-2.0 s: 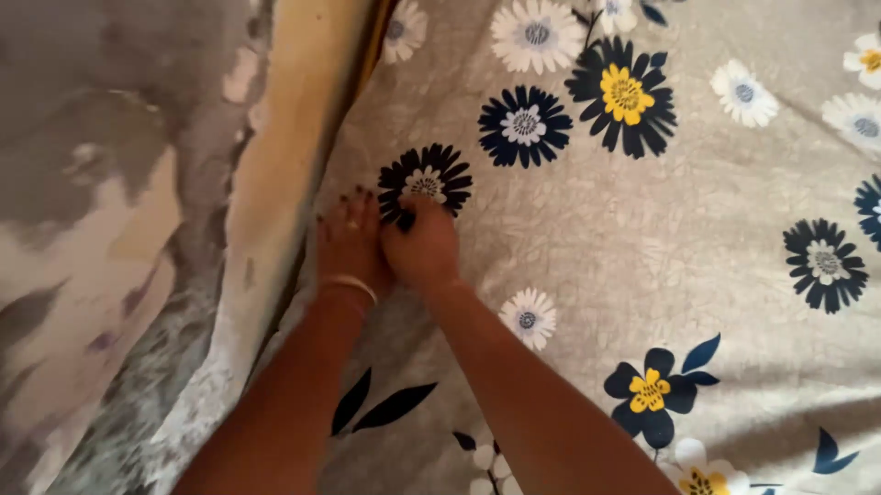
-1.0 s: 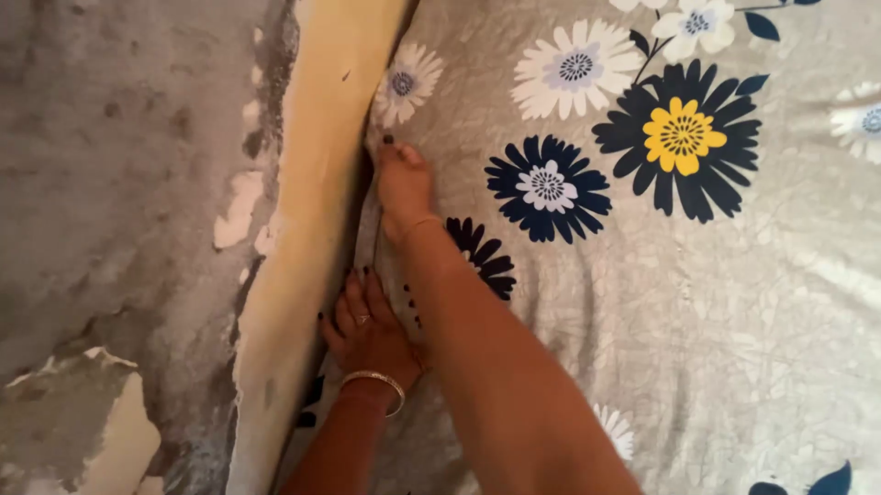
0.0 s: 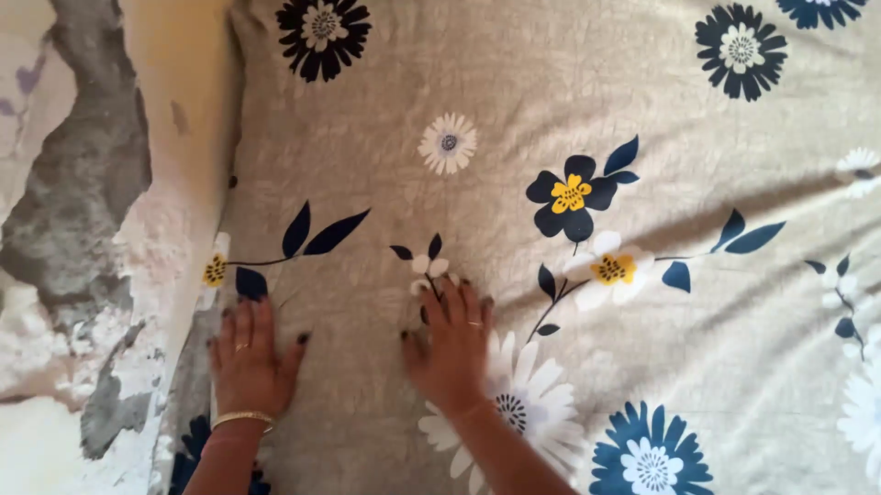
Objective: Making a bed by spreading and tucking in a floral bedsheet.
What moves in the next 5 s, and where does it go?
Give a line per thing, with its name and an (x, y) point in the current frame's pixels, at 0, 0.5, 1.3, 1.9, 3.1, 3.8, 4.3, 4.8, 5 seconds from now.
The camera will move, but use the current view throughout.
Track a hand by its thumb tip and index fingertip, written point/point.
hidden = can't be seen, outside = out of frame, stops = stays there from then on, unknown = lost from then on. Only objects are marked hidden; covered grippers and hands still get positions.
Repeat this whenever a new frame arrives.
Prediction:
beige floral bedsheet: (537, 234) (461, 339) (597, 330) (580, 371) (438, 364) (444, 320) (535, 293) (682, 281) (707, 280)
left hand: (301, 342)/(260, 298) outside/(332, 427) outside/(654, 483) outside/(520, 490) outside outside (574, 484)/(573, 423) (748, 428)/(730, 376) (757, 443)/(732, 386)
right hand: (409, 332)/(423, 289) (406, 493)/(417, 441) (628, 454)/(622, 464) (600, 491)/(643, 463) outside/(456, 473) outside (598, 433)/(626, 404) (714, 364)/(724, 344) (750, 370)/(754, 368)

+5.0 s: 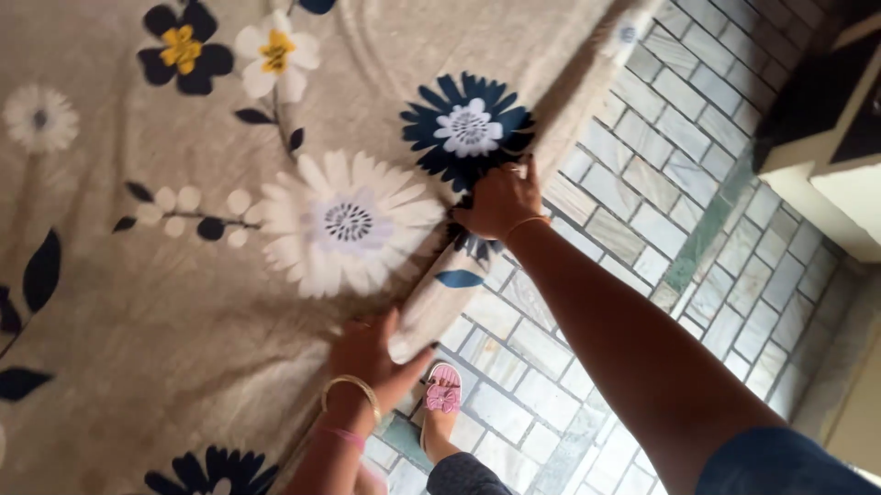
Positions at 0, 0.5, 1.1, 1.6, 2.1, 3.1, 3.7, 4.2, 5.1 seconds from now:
beige floral bedsheet: (262, 206) (274, 136) (321, 69) (389, 12) outside outside outside outside outside
left hand: (428, 355)/(390, 296) (430, 306)/(409, 260) (472, 286)/(440, 256) (489, 219)/(463, 225) (468, 240)/(453, 241) (614, 56)/(596, 48) (682, 2)/outside outside outside
right hand: (455, 216)/(483, 191) (407, 192)/(482, 137) (454, 129)/(478, 140) (532, 98)/(482, 97) (480, 103)/(449, 114) outside outside outside outside

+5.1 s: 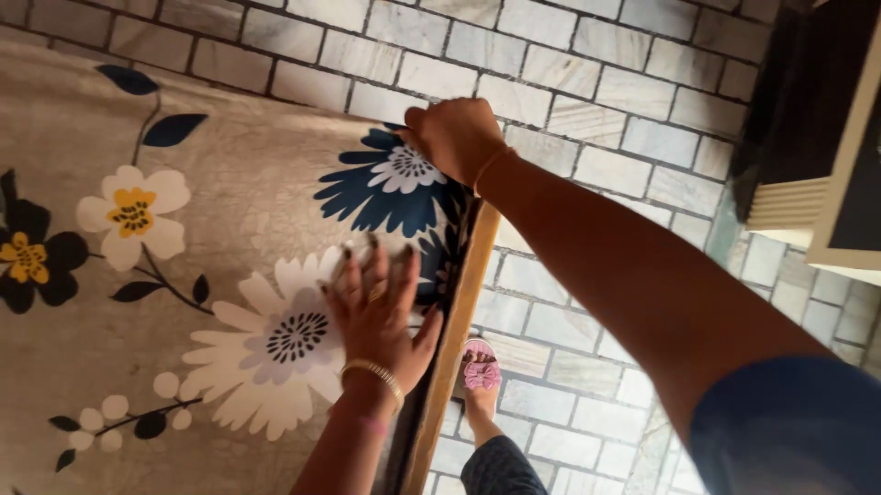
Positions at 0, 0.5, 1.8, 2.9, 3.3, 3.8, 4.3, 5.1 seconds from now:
beige floral bedsheet: (213, 275) (137, 316) outside outside outside (17, 342) (171, 250) (100, 204)
left hand: (436, 300)/(401, 237) (431, 310)/(412, 239) (210, 424)/(173, 393) (200, 282)/(166, 308) (181, 264)/(163, 309) (262, 65)/(214, 129) (254, 128)/(226, 151) (228, 74)/(230, 79)
right hand: (395, 130)/(418, 130) (415, 201)/(430, 186) (171, 441)/(168, 403) (83, 198)/(47, 213) (104, 204)/(113, 235) (171, 112)/(181, 159) (161, 130)/(177, 168) (150, 84)/(161, 84)

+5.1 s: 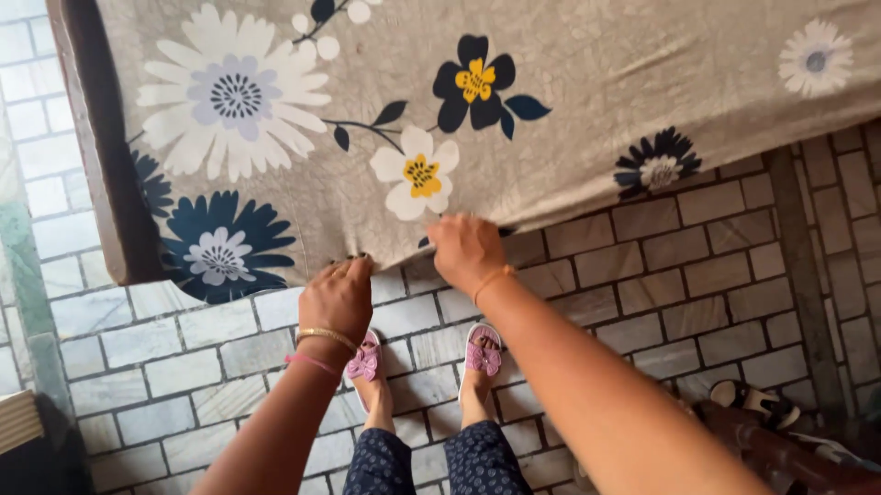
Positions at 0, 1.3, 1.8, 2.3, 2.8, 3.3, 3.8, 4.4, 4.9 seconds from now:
beige floral bedsheet: (413, 124) (380, 129) (447, 72) (627, 16) outside outside outside outside outside
left hand: (365, 271)/(369, 269) (231, 287)/(225, 294) (485, 223)/(446, 167) (609, 226)/(596, 173) (712, 149)/(729, 96) (817, 100)/(846, 58) outside outside outside
right hand: (441, 233)/(438, 238) (355, 272)/(361, 279) (587, 159)/(577, 168) (679, 149)/(655, 160) (765, 142)/(750, 154) (834, 142)/(822, 157) outside outside outside

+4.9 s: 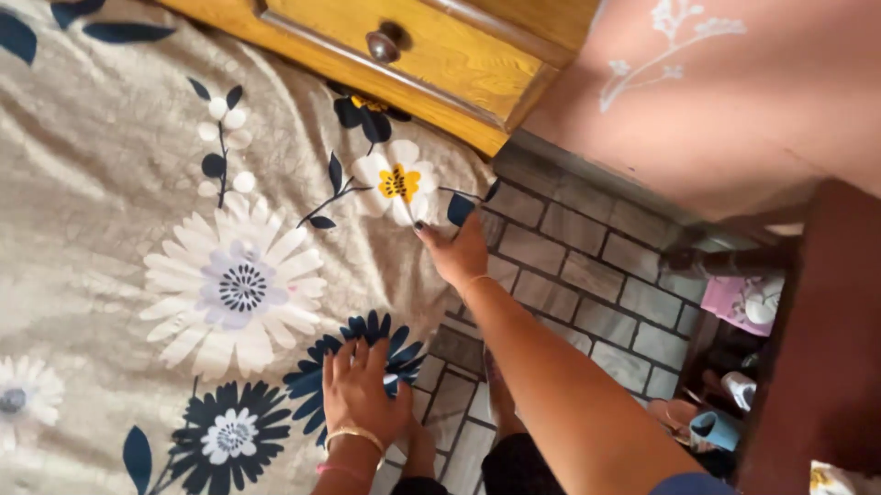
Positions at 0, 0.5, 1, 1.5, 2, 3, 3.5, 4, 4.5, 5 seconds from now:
beige floral bedsheet: (213, 268) (241, 254) (217, 243) (224, 247) (189, 250) outside outside outside outside outside
left hand: (401, 384)/(382, 332) (423, 306)/(396, 250) (422, 290)/(396, 246) (438, 294)/(423, 226) (466, 321)/(461, 281) (201, 284)/(144, 247) (174, 200)/(109, 161) (120, 78)/(62, 51) (304, 96)/(283, 64) (274, 32)/(289, 20)
right hand: (420, 226)/(454, 216) (481, 205)/(490, 208) (479, 159)/(489, 170) (504, 173)/(506, 179) (404, 216)/(413, 139) (148, 233)/(83, 196) (136, 87)/outside (125, 40)/outside (143, 63)/outside (174, 74)/(183, 25)

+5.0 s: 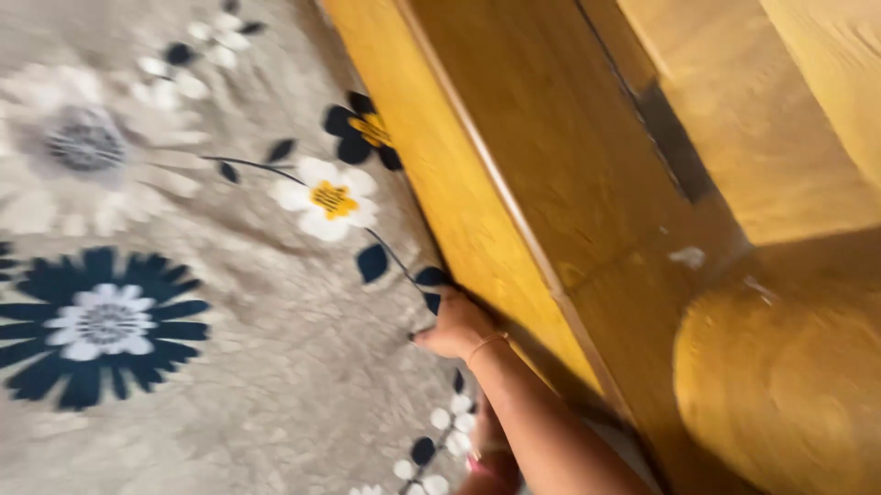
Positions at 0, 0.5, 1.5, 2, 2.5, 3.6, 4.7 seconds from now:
beige floral bedsheet: (220, 261) (137, 281) (171, 265) (224, 288) (213, 346) outside outside
left hand: (521, 389)/(527, 368) (265, 249)/(227, 205) (449, 255)/(441, 215) (440, 271)/(428, 233) (517, 403)/(499, 365) outside outside
right hand: (410, 332)/(436, 288) (246, 203)/(242, 123) (275, 114)/(302, 95) (302, 165)/(340, 101) (363, 265)/(389, 212) (507, 483)/(521, 451) outside

